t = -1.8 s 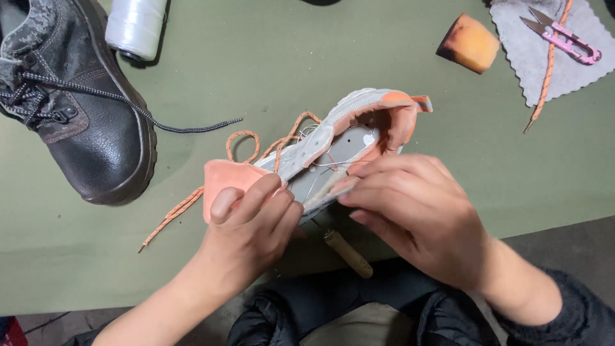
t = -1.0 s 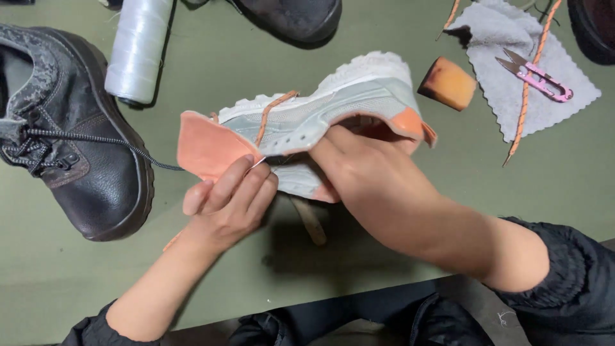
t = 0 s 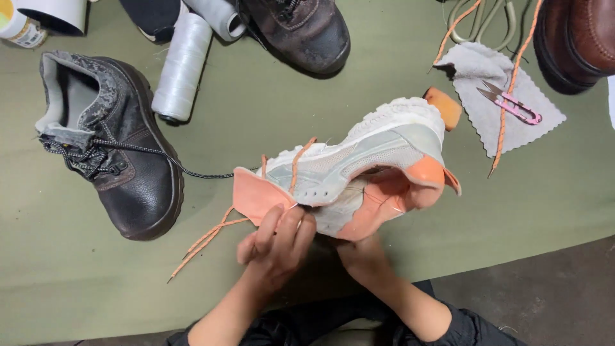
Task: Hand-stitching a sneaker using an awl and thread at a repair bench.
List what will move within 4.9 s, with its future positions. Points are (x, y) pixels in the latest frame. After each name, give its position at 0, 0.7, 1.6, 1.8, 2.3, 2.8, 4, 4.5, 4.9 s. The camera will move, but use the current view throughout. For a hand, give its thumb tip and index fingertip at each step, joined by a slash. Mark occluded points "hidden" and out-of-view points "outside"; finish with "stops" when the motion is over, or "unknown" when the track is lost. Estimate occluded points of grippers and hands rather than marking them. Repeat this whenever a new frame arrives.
grey and orange sneaker: (346, 173) (325, 188) (297, 201) (309, 201) (321, 201) (310, 196) (321, 191) (326, 160) (322, 139)
wooden-handled awl: hidden hidden hidden hidden hidden hidden (356, 248) (356, 248) (337, 214)
white stitching thread: (291, 207) hidden (292, 213) (314, 231) hidden hidden (320, 290) (304, 251) (306, 231)
left hand: (293, 217)/(300, 226) (281, 259)/(286, 272) (274, 284)/(282, 287) (287, 286)/(290, 286) (287, 285)/(296, 279) (290, 264)/(292, 272) (302, 263)/(310, 253) (304, 197)/(301, 206) (307, 171)/(298, 185)
right hand: (340, 234)/(333, 225) (359, 248)/(364, 259) (345, 250)/(348, 256) (358, 251)/(368, 259) (369, 241)/(367, 221) (352, 244)/(362, 245) (337, 343)/(321, 339) (310, 292)/(307, 282) (330, 214)/(332, 190)

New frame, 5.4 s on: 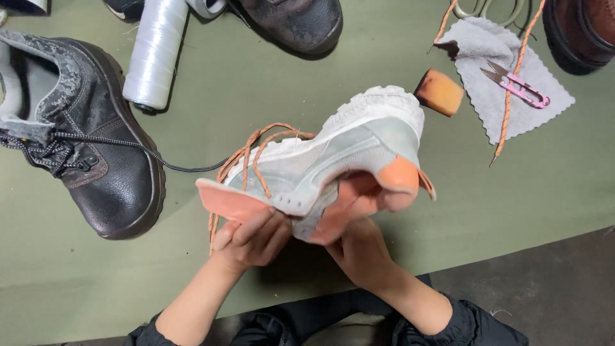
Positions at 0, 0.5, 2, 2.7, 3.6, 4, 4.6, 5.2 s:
grey and orange sneaker: (327, 168) (315, 150) (333, 138) (343, 140) (339, 135) (341, 133) stops
wooden-handled awl: (326, 214) (325, 216) (329, 211) (341, 221) (345, 239) (356, 227) (351, 222) (355, 227)
left hand: (281, 217)/(282, 226) (278, 199)/(280, 213) (306, 158)/(304, 171) (302, 159)/(304, 171) (327, 166)/(305, 165) stops
right hand: (324, 233)/(334, 236) (323, 217)/(328, 218) (332, 210)/(328, 197) (338, 210)/(331, 199) (344, 240)/(339, 223) (354, 227)/(349, 213) (351, 223)/(345, 209) (352, 226)/(343, 207)

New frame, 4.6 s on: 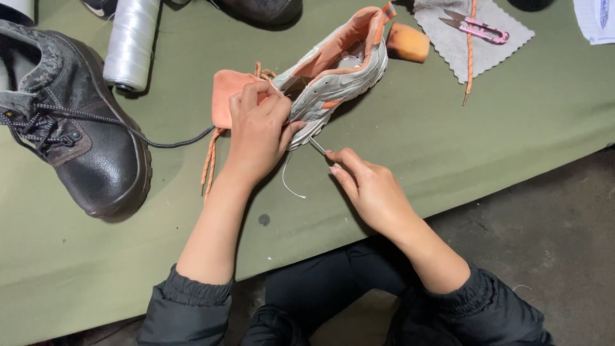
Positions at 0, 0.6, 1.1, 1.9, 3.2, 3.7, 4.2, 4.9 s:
grey and orange sneaker: (315, 82) (314, 82) (316, 81) (320, 82) (314, 80) (313, 85) (309, 135) (315, 147)
wooden-handled awl: (332, 160) (337, 165) (328, 162) (321, 160) (311, 151) (327, 163) (335, 211) (335, 211)
left hand: (305, 121)/(284, 121) (303, 122)/(281, 123) (304, 125)/(282, 125) (291, 122)/(277, 127) (291, 125)/(291, 112) (307, 139)/(285, 136) (288, 188)/(288, 195) (297, 193)/(295, 200)
right hand: (335, 168)/(329, 159) (336, 171)/(327, 156) (330, 174)/(323, 161) (326, 169)/(319, 157) (319, 160)/(311, 148) (324, 168)/(326, 149) (317, 183)/(310, 170) (326, 199)/(323, 185)

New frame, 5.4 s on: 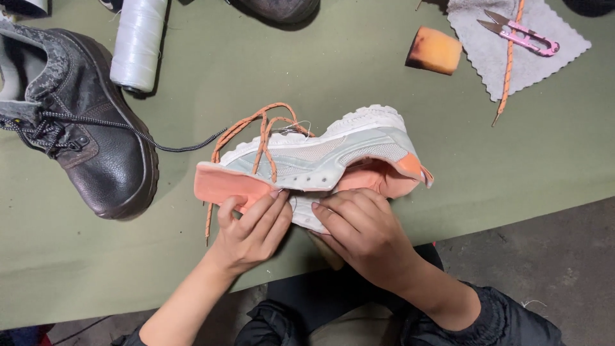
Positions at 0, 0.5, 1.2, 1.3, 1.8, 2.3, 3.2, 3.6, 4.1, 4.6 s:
grey and orange sneaker: (312, 168) (314, 169) (311, 152) (300, 159) (309, 172) (294, 189) (294, 189) (303, 184) (289, 99) (305, 99)
wooden-handled awl: (328, 253) (328, 253) (314, 229) (319, 231) hidden hidden hidden hidden (306, 197) (317, 188)
white stitching thread: hidden (278, 198) (315, 159) stops
left hand: (282, 205)/(286, 207) (272, 198)/(282, 209) (271, 179)/(271, 189) (263, 188)/(269, 198) (248, 244)/(246, 257) (239, 292)/(251, 270) (242, 275)/(247, 269) (247, 267)/(253, 257) (252, 155)/(258, 173) (308, 136)/(275, 148)
right hand: (314, 225)/(317, 208) (314, 209)/(306, 204) (307, 239)/(307, 216) (309, 237)/(309, 223) (342, 257)/(349, 261) (371, 257)/(376, 260) (378, 291)/(381, 295) (365, 281)/(367, 284) (315, 201)/(312, 180) (324, 189)/(315, 163)

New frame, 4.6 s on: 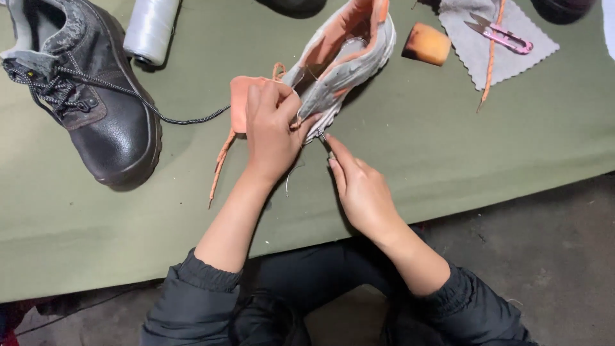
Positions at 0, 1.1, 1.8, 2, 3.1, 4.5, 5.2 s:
wooden-handled awl: (332, 154) (335, 160) (343, 159) (344, 160) (437, 118) stops
white stitching thread: (287, 183) hidden (301, 121) (302, 115) (284, 136) (287, 134) (318, 137)
left hand: (321, 111)/(291, 119) (324, 113)/(299, 112) (326, 118)/(304, 105) (327, 114)/(309, 99) (316, 104)/(305, 86) (307, 108)/(298, 87) (290, 104)/(280, 104)
right hand: (333, 162)/(325, 139) (338, 177)/(336, 147) (348, 177)/(342, 152) (349, 174)/(343, 152) (331, 138)/(338, 131) (321, 140)/(332, 129) (327, 133)/(332, 130)

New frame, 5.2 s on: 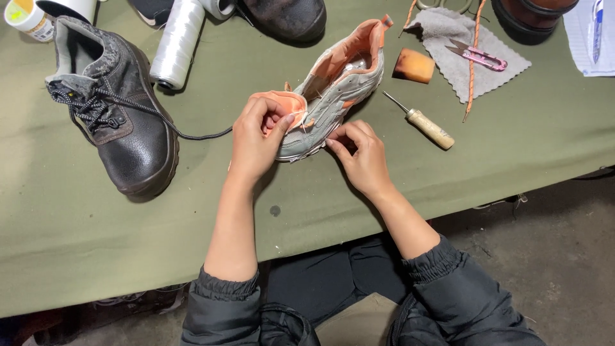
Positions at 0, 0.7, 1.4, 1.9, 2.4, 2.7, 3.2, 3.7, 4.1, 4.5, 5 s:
wooden-handled awl: (424, 124) (424, 124) (406, 115) (359, 158) (353, 154) (355, 152) (356, 151) (369, 151) (429, 115) (406, 128) (424, 136)
white stitching thread: (319, 146) (320, 147) (328, 144) (328, 144) (329, 144) (329, 145) (330, 147) (344, 150) (381, 160) (381, 160) (351, 155)
left hand: (293, 116)/(284, 116) (289, 107)/(281, 111) (291, 109)/(283, 112) (289, 107)/(282, 111) (289, 107)/(282, 111) (288, 108)/(281, 112) (288, 108)/(279, 113) (288, 107)/(278, 114) (287, 105)/(277, 113) (287, 106)/(279, 112) (273, 99)/(272, 107)
right hand: (327, 142)/(332, 140) (326, 143)/(330, 140) (395, 124)/(405, 112) (363, 162)/(357, 157) (355, 157)/(350, 151) (345, 152)/(345, 147) (340, 152)/(353, 149) (344, 158)/(376, 158) (406, 116)/(421, 120) (387, 127)/(397, 110) (369, 168)/(375, 168)

